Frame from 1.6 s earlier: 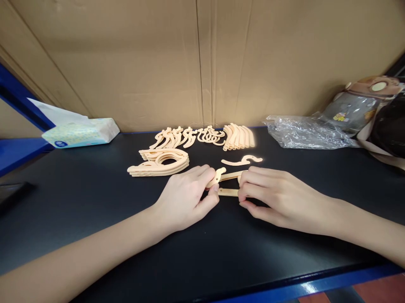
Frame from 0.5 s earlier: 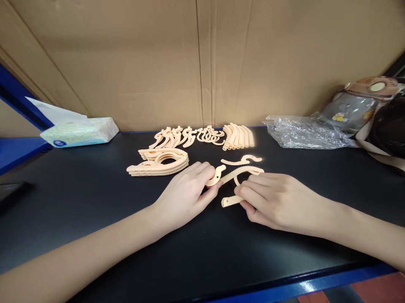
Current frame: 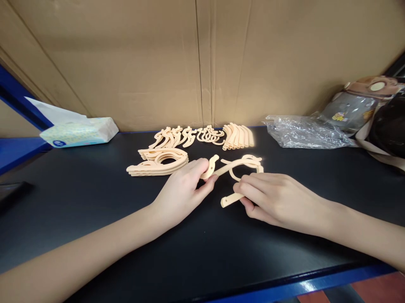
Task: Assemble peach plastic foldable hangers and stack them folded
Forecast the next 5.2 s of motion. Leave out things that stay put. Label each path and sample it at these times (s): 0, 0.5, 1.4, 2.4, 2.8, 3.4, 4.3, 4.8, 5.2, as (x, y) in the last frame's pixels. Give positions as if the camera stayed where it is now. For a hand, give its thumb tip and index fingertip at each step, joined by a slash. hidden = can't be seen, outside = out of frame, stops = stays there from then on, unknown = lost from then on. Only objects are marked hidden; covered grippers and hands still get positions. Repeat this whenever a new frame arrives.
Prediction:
peach foldable hanger body with hook: (244, 175) (247, 176) (247, 175) (248, 166) (251, 166) (252, 165) (249, 170) stops
curved peach hanger arm extension: (210, 168) (211, 169) (211, 169) (209, 168) (214, 182) (215, 189) (219, 196) (219, 195) (203, 195)
left hand: (213, 176)/(201, 184) (215, 176)/(206, 186) (216, 175)/(209, 184) (213, 170)/(205, 184) (215, 185)/(210, 193) (227, 196)/(210, 197) (226, 197)/(207, 198) (223, 194)/(208, 197) (223, 194)/(209, 198)
right hand: (245, 195)/(244, 200) (239, 198)/(238, 197) (239, 200)/(237, 199) (236, 191)/(233, 189) (237, 189)/(231, 185) (238, 191)/(232, 186) (240, 196)/(235, 198) (240, 195)/(234, 194) (240, 195)/(235, 191)

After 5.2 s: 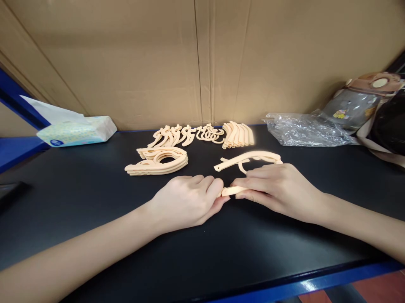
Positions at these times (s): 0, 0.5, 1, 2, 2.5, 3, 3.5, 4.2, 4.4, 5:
peach foldable hanger body with hook: (251, 167) (250, 166) (239, 169) (247, 176) (247, 176) (245, 175) (237, 179) (228, 194) (223, 200) (209, 187)
curved peach hanger arm extension: (203, 194) (182, 194) (160, 194) (194, 165) (228, 195) (230, 191) (221, 176) (218, 178) (219, 179) (217, 174)
left hand: (223, 193)/(209, 197) (229, 198)/(217, 199) (225, 195)/(212, 200) (207, 208)/(233, 204) (214, 199)/(236, 194) (211, 200)/(231, 196) (213, 181)/(217, 174) (219, 187)/(214, 174) (212, 189)/(214, 175) (201, 177)/(211, 178)
right hand: (241, 194)/(235, 189) (238, 197)/(235, 192) (246, 185)/(240, 180) (252, 163)/(242, 164) (255, 159)/(246, 160) (252, 162)/(244, 165) (242, 181)/(249, 185) (236, 219)/(237, 205) (237, 226)/(234, 207) (242, 186)/(240, 182)

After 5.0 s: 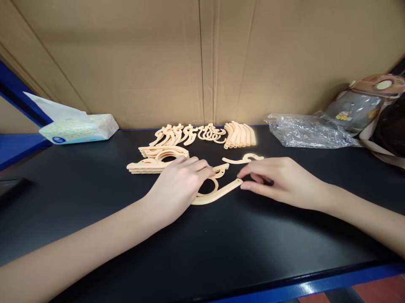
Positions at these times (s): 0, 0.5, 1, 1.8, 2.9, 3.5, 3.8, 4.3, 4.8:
peach foldable hanger body with hook: (211, 186) (211, 185) (215, 184) (217, 190) (225, 180) stops
curved peach hanger arm extension: (244, 158) (257, 170) (249, 167) (254, 173) (249, 165) (252, 172) (252, 175) (249, 178) hidden
left hand: (204, 176)/(213, 178) (204, 176)/(208, 181) (212, 182)/(211, 182) (225, 194)/(230, 178) (223, 189)/(219, 196) (223, 187)/(225, 186) (224, 189)/(231, 176) (225, 189)/(232, 179) (224, 189)/(230, 185)
right hand: (244, 186)/(242, 182) (252, 164)/(258, 167) (260, 167)/(251, 168) (246, 173)/(243, 172) (250, 166)/(252, 178) (243, 181)/(252, 190) (242, 183)/(256, 188) (245, 183)/(254, 183) (245, 182)/(257, 181)

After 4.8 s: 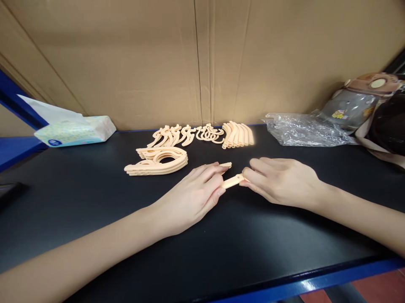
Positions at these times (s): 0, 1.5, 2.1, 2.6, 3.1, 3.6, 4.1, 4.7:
peach foldable hanger body with hook: (225, 180) (212, 186) (214, 187) (215, 188) (214, 185) (215, 186) (220, 189) (230, 190)
curved peach hanger arm extension: hidden (259, 201) (241, 188) (244, 191) (229, 199) (229, 205) (233, 188) (238, 173)
left hand: (222, 190)/(228, 185) (205, 175)/(217, 168) (204, 170)/(213, 166) (205, 170)/(211, 163) (207, 167)/(212, 164) (209, 171)/(214, 168) (213, 178)/(222, 172) (211, 181)/(223, 179)
right hand: (243, 182)/(254, 181) (255, 208)/(258, 208) (255, 201)/(256, 209) (252, 226)/(258, 212) (259, 217)/(261, 222) (259, 211)/(260, 225) (244, 206)/(238, 213) (250, 176)/(244, 184)

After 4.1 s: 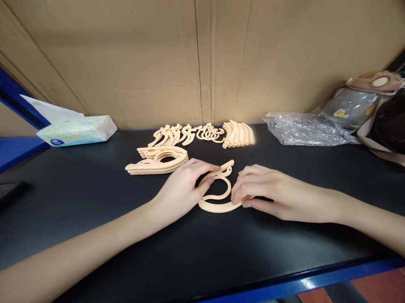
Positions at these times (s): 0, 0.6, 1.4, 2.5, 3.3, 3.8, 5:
peach foldable hanger body with hook: (220, 188) (230, 189) (238, 186) (228, 176) stops
curved peach hanger arm extension: (234, 187) (238, 172) (231, 168) hidden hidden hidden hidden
left hand: (213, 177)/(222, 171) (211, 180)/(223, 178) (215, 187)/(226, 180) (221, 194)/(226, 159) (224, 200)/(224, 160) stops
right hand: (244, 205)/(238, 211) (250, 175)/(244, 182) (242, 186)/(240, 172) (244, 172)/(253, 180) (243, 175)/(258, 184) (242, 180)/(258, 186) (243, 169)/(257, 185)

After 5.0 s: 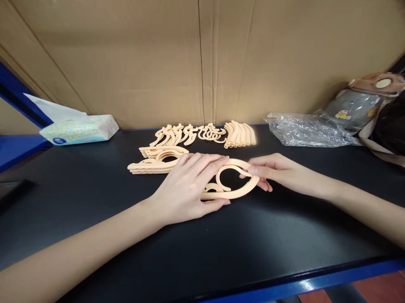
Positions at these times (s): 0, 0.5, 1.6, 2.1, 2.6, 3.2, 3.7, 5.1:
peach foldable hanger body with hook: (230, 178) (165, 144) (164, 153) stops
left hand: (228, 197)/(228, 161) (164, 154)/(163, 122) (164, 165)/(165, 137) (164, 166)/(165, 138) (142, 170)/(151, 131) (136, 167)/(145, 134) stops
right hand: (246, 169)/(259, 185) (245, 166)/(239, 174) (244, 174)/(240, 180) stops

